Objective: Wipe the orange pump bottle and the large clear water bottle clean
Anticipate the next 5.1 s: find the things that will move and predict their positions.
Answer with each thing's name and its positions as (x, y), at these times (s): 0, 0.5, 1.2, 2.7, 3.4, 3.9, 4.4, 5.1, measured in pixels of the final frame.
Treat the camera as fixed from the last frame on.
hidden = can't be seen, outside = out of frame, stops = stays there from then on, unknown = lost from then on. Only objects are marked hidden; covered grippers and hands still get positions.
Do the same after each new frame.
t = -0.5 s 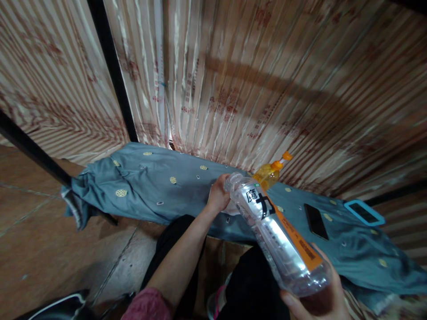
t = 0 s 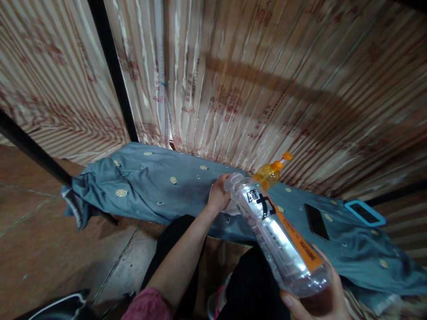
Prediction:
large clear water bottle: hidden (277, 238) (273, 230) (275, 228) (277, 228) (276, 226) stops

